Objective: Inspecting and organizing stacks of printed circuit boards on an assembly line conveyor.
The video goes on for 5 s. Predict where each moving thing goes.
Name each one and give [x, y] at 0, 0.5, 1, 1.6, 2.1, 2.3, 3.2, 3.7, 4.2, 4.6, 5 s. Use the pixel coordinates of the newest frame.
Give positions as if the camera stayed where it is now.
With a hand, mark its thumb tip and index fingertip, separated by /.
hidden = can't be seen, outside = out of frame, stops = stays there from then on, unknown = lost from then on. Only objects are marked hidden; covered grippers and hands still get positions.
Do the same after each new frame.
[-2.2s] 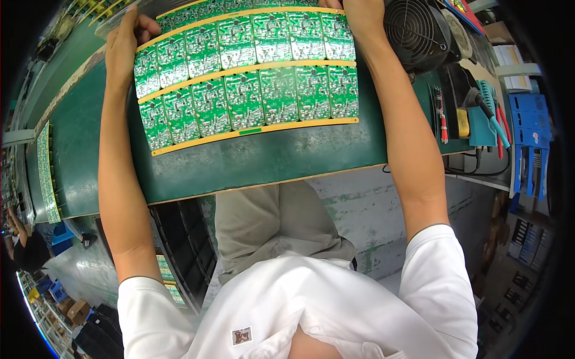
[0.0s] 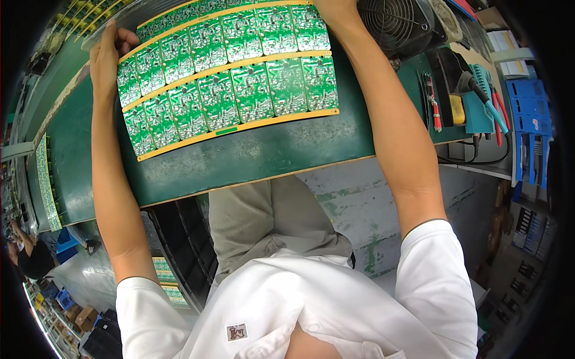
green circuit board panel with yellow rails: [225, 70] [222, 71] [225, 71] [188, 98] [37, 186] [41, 185] stops
green circuit board panel with yellow rails: hidden hidden hidden hidden hidden hidden hidden hidden [168, 31] [223, 76] [230, 77]
left hand: [113, 25]/[133, 43] [111, 25]/[131, 43] [183, 57]/[178, 18] [193, 148]/[193, 62] [44, 182]/[29, 174] [44, 179]/[33, 175] unknown
right hand: outside/[273, 4] outside outside outside outside outside unknown

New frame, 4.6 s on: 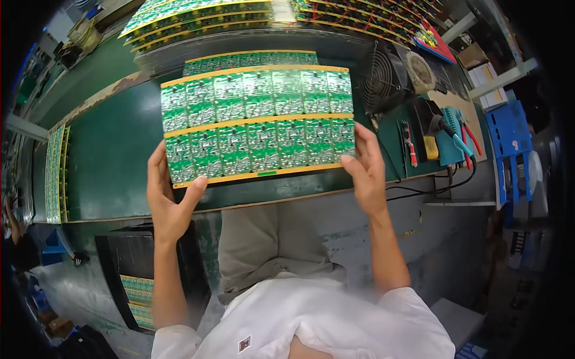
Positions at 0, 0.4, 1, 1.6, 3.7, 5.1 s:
green circuit board panel with yellow rails: [259, 120] [264, 122] [254, 131] [254, 131] [258, 129] [259, 130]
left hand: [201, 181]/[174, 143] [155, 117]/[151, 92] [152, 56]/[186, 55] [160, 55]/[193, 61] [155, 55]/[197, 66] [156, 53]/[202, 64]
right hand: [350, 161]/[351, 126] [393, 54]/[362, 59] [340, 31]/[320, 65] [335, 32]/[321, 69] [349, 27]/[341, 71] [354, 30]/[349, 70]

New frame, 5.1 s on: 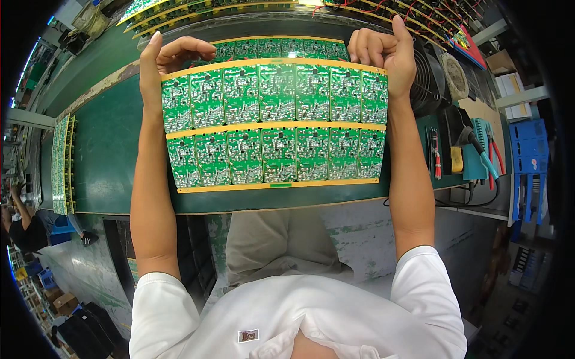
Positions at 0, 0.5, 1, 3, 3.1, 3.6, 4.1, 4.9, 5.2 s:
green circuit board panel with yellow rails: [277, 126] [276, 125] [278, 126] [271, 123] [274, 122] [273, 120] [276, 119] [280, 114] [280, 113]
left hand: [155, 37]/[212, 48] [159, 38]/[210, 51] [157, 37]/[212, 50] [163, 32]/[221, 48] [163, 32]/[221, 49] [167, 32]/[221, 48] [179, 29]/[223, 50] [185, 31]/[220, 47] [185, 32]/[218, 43]

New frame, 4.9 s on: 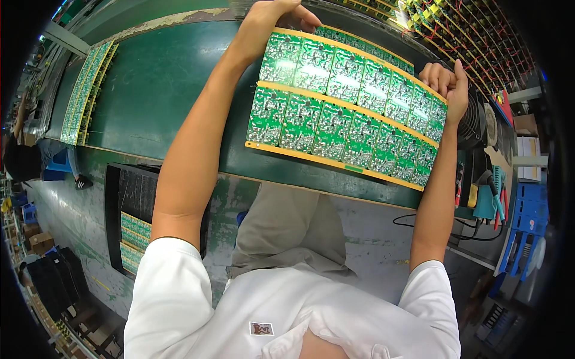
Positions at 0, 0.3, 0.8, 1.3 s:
left hand: outside/[319, 27] outside/[319, 23] [299, 5]/[318, 25] [288, 7]/[305, 24]

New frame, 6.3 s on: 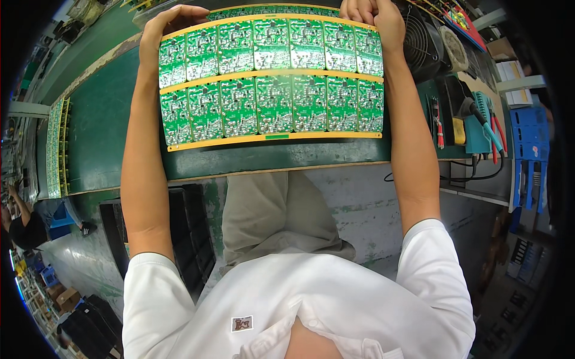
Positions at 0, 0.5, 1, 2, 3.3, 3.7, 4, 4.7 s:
green circuit board panel with yellow rails: [272, 74] [272, 75] [273, 73] [275, 73] [270, 74] [280, 72] [279, 72] [289, 71]

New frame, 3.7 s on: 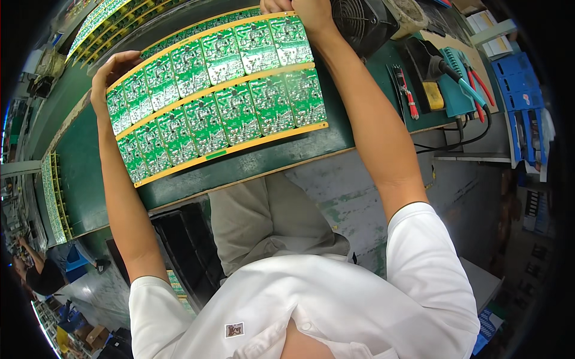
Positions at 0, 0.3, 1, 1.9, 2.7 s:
green circuit board panel with yellow rails: [212, 90] [210, 90] [207, 90] [45, 191] [50, 207]
left hand: [111, 62]/[136, 54] [107, 62]/[126, 55] [208, 154]/[212, 67] [49, 196]/[35, 192] [49, 155]/[48, 148]
right hand: outside outside outside/[290, 13] outside/[306, 9] outside/[305, 10]

